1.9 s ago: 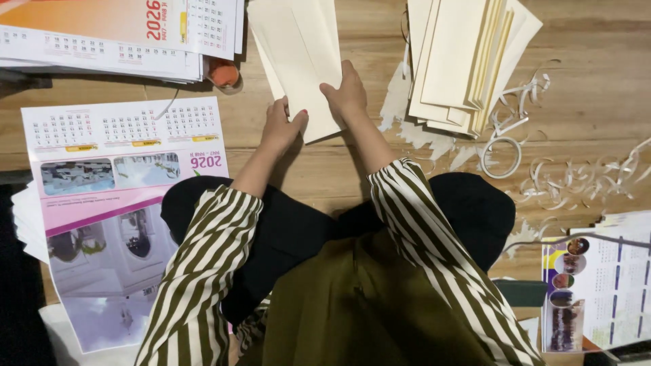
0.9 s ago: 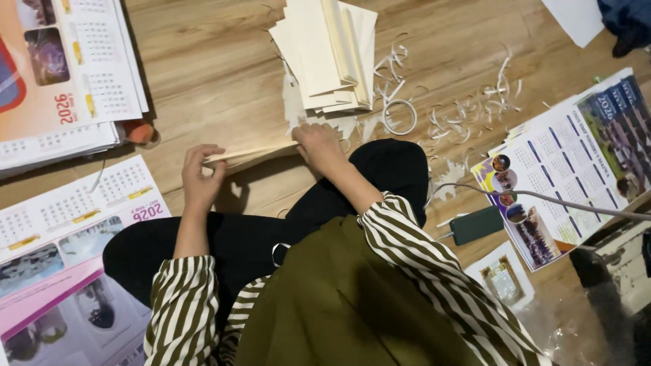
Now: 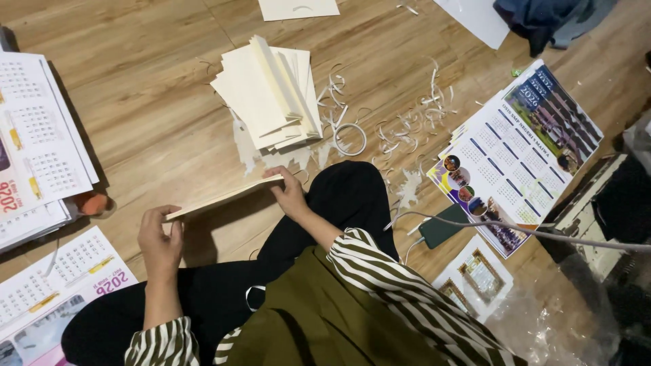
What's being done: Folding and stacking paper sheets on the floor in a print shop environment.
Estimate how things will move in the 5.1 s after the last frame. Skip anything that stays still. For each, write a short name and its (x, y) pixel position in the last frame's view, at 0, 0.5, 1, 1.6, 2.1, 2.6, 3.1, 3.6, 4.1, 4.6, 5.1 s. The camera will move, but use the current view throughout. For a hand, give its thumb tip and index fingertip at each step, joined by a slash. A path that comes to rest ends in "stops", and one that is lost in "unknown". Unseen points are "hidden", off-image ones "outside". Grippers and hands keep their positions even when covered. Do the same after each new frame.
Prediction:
bunch of cream paper envelopes: (226, 197) (215, 200) (211, 211) (174, 165) (99, 150) (102, 200) stops
bunch of cream paper envelopes: hidden hidden hidden hidden hidden (279, 102) (230, 194) (238, 202) (228, 198) (240, 203) (239, 204)
left hand: (181, 222)/(179, 215) (173, 221)/(157, 207) (171, 218)/(136, 206) (186, 216)/(149, 208) (186, 211)/(152, 210) (185, 215)/(165, 208) (234, 216)/(203, 219) (232, 228)/(222, 231) (211, 222)/(193, 227) (225, 232)/(203, 215) (238, 233)/(217, 216)
right hand: (265, 183)/(265, 177) (278, 192)/(268, 176) (266, 206)/(269, 192) (239, 187)/(251, 178) (184, 183)/(194, 191) (306, 113)/(305, 110) (268, 210)/(268, 206) (268, 207)/(280, 198) (280, 202)/(280, 201) (277, 208)/(281, 211) (271, 214)/(270, 212)

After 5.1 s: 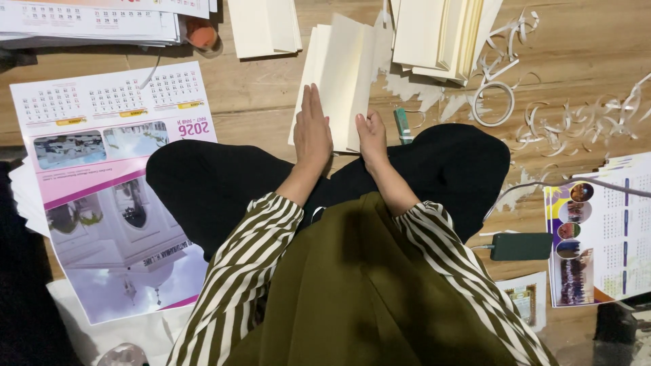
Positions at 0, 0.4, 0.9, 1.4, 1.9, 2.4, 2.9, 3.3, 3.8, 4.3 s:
bunch of cream paper envelopes: (338, 86) (351, 74) (342, 81) (344, 77) (342, 78) (333, 68) (298, 76) (291, 72) (308, 60) (291, 80)
left hand: (323, 119)/(312, 88) (282, 99)/(277, 95) (325, 110)/(318, 104) (325, 105)/(317, 98) (302, 106)/(291, 99) (274, 96)/(268, 97) (284, 99)/(275, 90) (258, 85)/(251, 79) (274, 83)/(272, 76) (291, 78)/(294, 92)
right hand: (362, 115)/(360, 113) (415, 109)/(416, 109) (375, 107)/(370, 108) (373, 107)/(371, 104) (380, 107)/(382, 106) (383, 97)/(386, 94) (338, 91)/(332, 92) (368, 74)/(370, 75) (383, 41)/(383, 41) (303, 94)/(310, 97)

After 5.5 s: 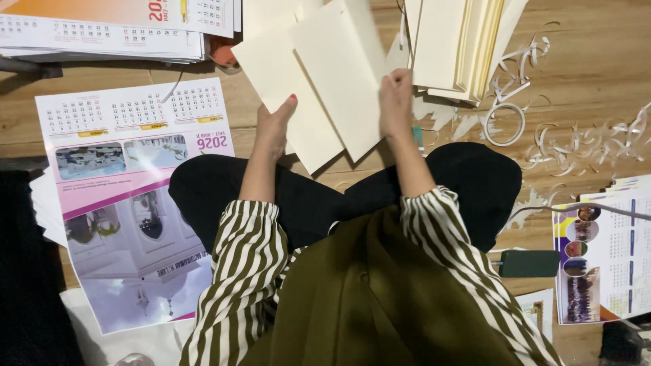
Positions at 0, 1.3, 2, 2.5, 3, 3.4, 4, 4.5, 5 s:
bunch of cream paper envelopes: (320, 86) (351, 109) (291, 12) (266, 19) stops
bunch of cream paper envelopes: hidden hidden hidden hidden hidden hidden (394, 51) (349, 123) (353, 112)
left hand: (293, 99)/(284, 96) (355, 127)/(322, 92) (273, 65)/(237, 34) (314, 31)/(311, 2) (304, 3)/outside outside (367, 99)/(339, 71) (335, 154)/(318, 126) (300, 126)/(290, 120)
right hand: (385, 80)/(386, 79) (363, 127)/(372, 118) (314, 56)/(326, 36) (301, 61)/(311, 39) (288, 73)/(302, 45) (292, 73)/(303, 50) (429, 67)/(434, 66) (367, 141)/(373, 141) (386, 139)/(411, 133)

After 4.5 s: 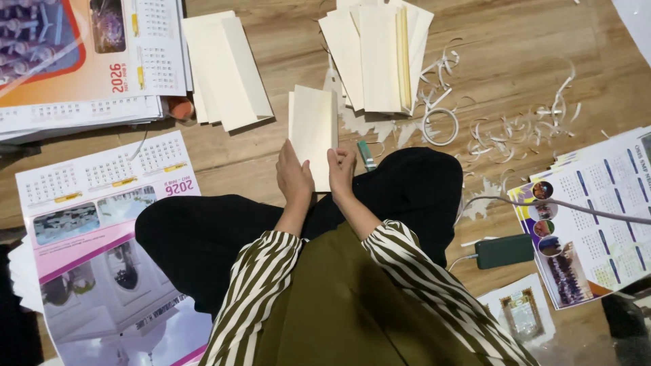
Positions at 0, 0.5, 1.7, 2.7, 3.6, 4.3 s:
bunch of cream paper envelopes: (313, 136) (315, 128) (316, 120) (319, 119) (328, 126) (312, 132)
left hand: (306, 164)/(287, 142) (274, 147)/(265, 143) (315, 155)/(295, 137) (302, 139)/(296, 141) (298, 158)/(294, 159) (302, 157)/(291, 153)
right hand: (332, 148)/(339, 150) (348, 145)/(368, 136) (326, 142)/(341, 137) (351, 129)/(353, 130) (368, 128)/(369, 129) (323, 152)/(340, 142)

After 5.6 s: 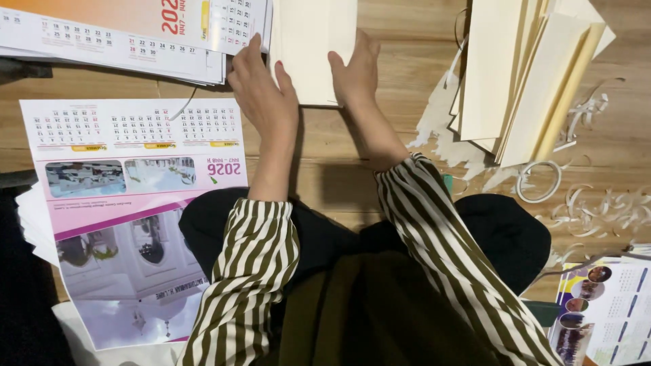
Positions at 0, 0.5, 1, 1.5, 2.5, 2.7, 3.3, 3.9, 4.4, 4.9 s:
bunch of cream paper envelopes: hidden hidden (537, 98) (392, 144) (407, 145) (408, 144) (465, 139) (431, 146) (469, 143) (426, 145)
left hand: (276, 67)/(256, 36) (319, 85)/(312, 48) (360, 116)/(352, 85) (364, 166)/(354, 146) (379, 183)/(371, 160) (378, 179)/(371, 165) (348, 163)/(334, 150) (392, 180)/(385, 174) (351, 159)/(347, 157) (393, 185)/(385, 158)
right hand: (336, 56)/(353, 32) (398, 51)/(417, 19) (562, 130)/(564, 119) (418, 178)/(422, 163) (402, 170)/(419, 158) (404, 171)/(422, 159) (480, 172)/(505, 169) (432, 179)/(451, 168) (502, 173)/(532, 174) (421, 181)/(439, 165)

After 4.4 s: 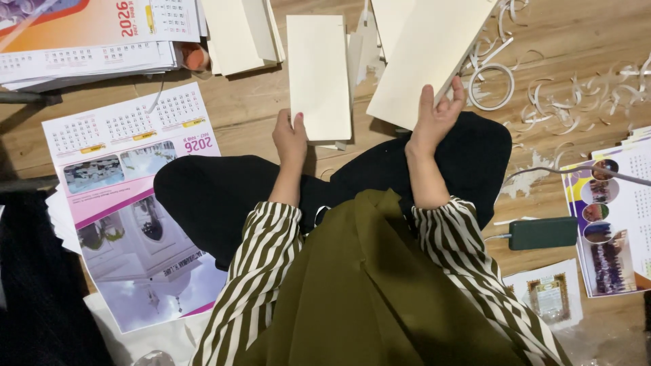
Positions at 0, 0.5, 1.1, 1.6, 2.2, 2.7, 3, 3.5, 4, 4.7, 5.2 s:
bunch of cream paper envelopes: (392, 69) (348, 77) (346, 77) (332, 71) (326, 73) (320, 85) (345, 94) (321, 84) (307, 41) outside outside
left hand: (300, 115)/(298, 115) (333, 121)/(311, 94) (336, 121)/(317, 97) (276, 104)/(269, 106) (317, 114)/(308, 113) (305, 118)/(295, 115) (300, 112)/(298, 112) (313, 119)/(305, 117) (274, 112)/(264, 108) outside outside
right hand: (430, 87)/(461, 80) (355, 111)/(374, 98) (366, 110)/(374, 99) (399, 100)/(401, 97) (360, 101)/(363, 89) (335, 108)/(346, 100) (352, 119)/(370, 109) (336, 108)/(348, 96) (353, 76)/(348, 63) (262, 5)/outside (263, 56)/(273, 19)

